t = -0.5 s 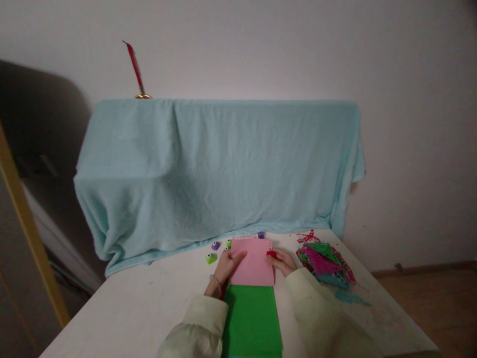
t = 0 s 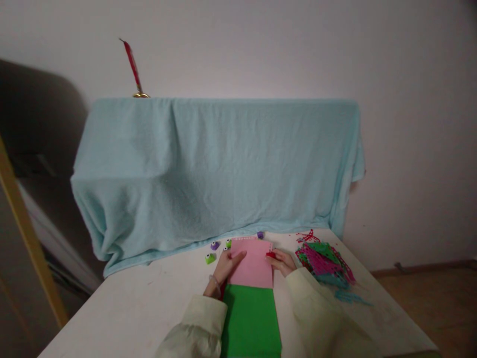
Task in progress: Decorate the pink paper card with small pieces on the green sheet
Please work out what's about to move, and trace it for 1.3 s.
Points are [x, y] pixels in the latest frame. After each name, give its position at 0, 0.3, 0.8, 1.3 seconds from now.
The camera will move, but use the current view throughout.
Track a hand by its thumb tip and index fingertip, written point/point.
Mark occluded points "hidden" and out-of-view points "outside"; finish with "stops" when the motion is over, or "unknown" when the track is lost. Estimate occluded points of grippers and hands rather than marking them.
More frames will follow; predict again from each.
left hand: [245, 252]/[247, 256] [246, 253]/[247, 255] [243, 251]/[242, 258] [241, 250]/[237, 259]

